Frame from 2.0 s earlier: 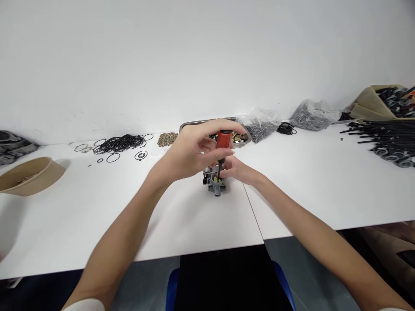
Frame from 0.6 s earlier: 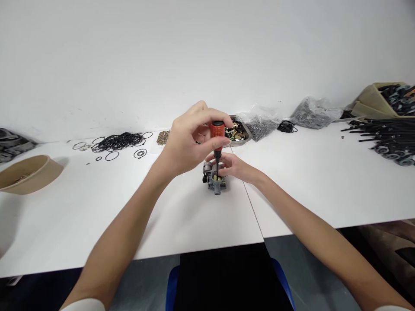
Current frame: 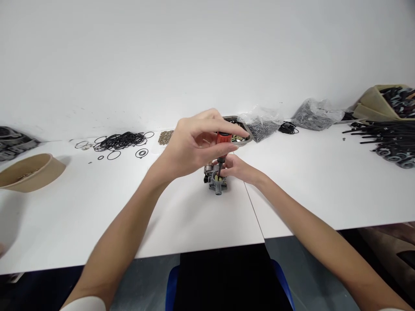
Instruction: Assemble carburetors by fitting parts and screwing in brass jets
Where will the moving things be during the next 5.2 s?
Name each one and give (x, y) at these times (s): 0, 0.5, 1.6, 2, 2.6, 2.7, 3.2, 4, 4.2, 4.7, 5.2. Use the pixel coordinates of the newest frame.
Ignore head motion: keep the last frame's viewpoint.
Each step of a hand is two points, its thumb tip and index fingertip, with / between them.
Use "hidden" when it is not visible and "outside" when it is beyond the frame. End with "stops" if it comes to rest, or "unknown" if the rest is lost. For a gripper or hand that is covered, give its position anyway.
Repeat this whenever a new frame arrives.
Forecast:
left hand: (233, 147)/(247, 134) (228, 143)/(242, 129) (227, 147)/(236, 136) (229, 148)/(241, 126) (225, 146)/(241, 130) (224, 144)/(240, 137) (230, 148)/(241, 141) (236, 156)/(244, 136) (226, 142)/(242, 134) stops

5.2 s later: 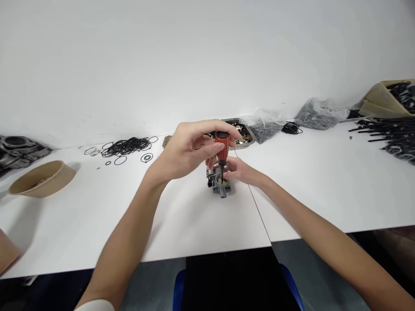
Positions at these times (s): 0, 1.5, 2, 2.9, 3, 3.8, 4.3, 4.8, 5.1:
red-handled screwdriver: (222, 153) (215, 148) (221, 150) (221, 148) (221, 150) (223, 152) (220, 148) stops
left hand: (229, 147)/(243, 139) (221, 141)/(228, 136) (229, 143)/(237, 135) (227, 144)/(240, 127) (230, 148)/(242, 136) (229, 146)/(240, 132) (227, 142)/(237, 131) stops

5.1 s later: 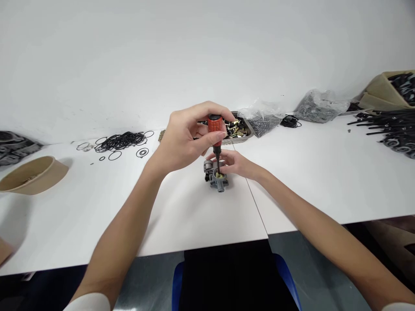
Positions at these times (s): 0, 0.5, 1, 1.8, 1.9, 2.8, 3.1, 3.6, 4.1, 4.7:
red-handled screwdriver: (216, 140) (218, 140) (220, 144) (208, 137) (201, 130) (156, 121) (165, 124) (183, 115) (192, 121) (197, 125)
left hand: (224, 134)/(233, 123) (225, 134)/(234, 124) (239, 148)/(230, 145) (229, 138)/(218, 139) (223, 135)/(213, 135) (194, 125)/(179, 127) (197, 134)/(184, 131) (201, 101)/(194, 113) (216, 114)/(201, 121) (221, 120)/(205, 124)
right hand: (219, 171)/(208, 158) (219, 171)/(209, 159) (218, 169)/(207, 155) (220, 168)/(213, 160) (222, 169)/(218, 166) (223, 162)/(223, 166) (219, 157)/(222, 157) (217, 167)/(215, 155) (215, 168)/(214, 156) (215, 171)/(212, 157)

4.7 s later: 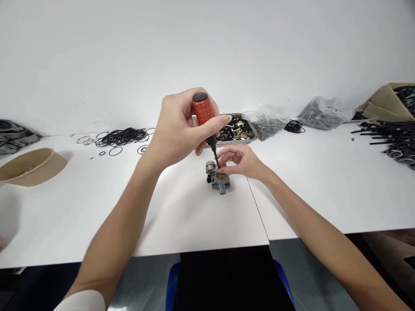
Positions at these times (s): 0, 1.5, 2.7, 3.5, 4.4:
red-handled screwdriver: (207, 124) (170, 104) (152, 96) (150, 97) (147, 95)
brass throttle disc: (222, 176) (222, 175) (226, 168) (223, 173) (223, 174)
left hand: (232, 120)/(215, 123) (197, 99)/(187, 107) (178, 79)/(162, 97) (184, 86)/(166, 93) (76, 102)/(149, 109)
right hand: (219, 172)/(217, 158) (222, 171)/(226, 175) (227, 165)/(228, 165) (224, 167)/(222, 171) (225, 168)/(224, 172)

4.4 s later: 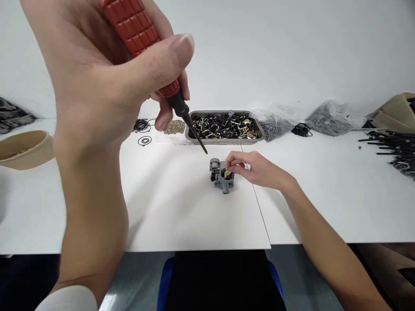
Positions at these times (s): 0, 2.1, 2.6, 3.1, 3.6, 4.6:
red-handled screwdriver: (156, 66) hidden hidden (185, 85) (226, 126) (236, 140)
gray metal carburetor body: (222, 176) (222, 176) (222, 175) (220, 186) stops
brass throttle disc: (227, 173) (226, 175) (225, 175) (223, 187) stops
right hand: (230, 167)/(228, 171) (221, 171)/(220, 165) (221, 191)/(209, 165) (218, 204)/(203, 187) stops

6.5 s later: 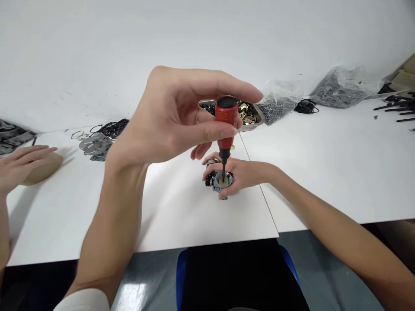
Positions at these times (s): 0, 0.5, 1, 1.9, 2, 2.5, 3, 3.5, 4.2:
red-handled screwdriver: (226, 135) (224, 143) (226, 142) (230, 148) (234, 144) (231, 144) (235, 146) (234, 144) (233, 140)
left hand: (240, 136)/(269, 103) (234, 144)/(267, 119) (227, 139)/(261, 111) (241, 154)/(278, 129) (240, 150)/(285, 118) (242, 149)/(291, 129) (240, 151)/(276, 123) (239, 147)/(293, 96) (242, 143)/(282, 107)
right hand: (220, 199)/(204, 182) (222, 199)/(204, 181) (227, 183)/(205, 168) (225, 177)/(204, 171) stops

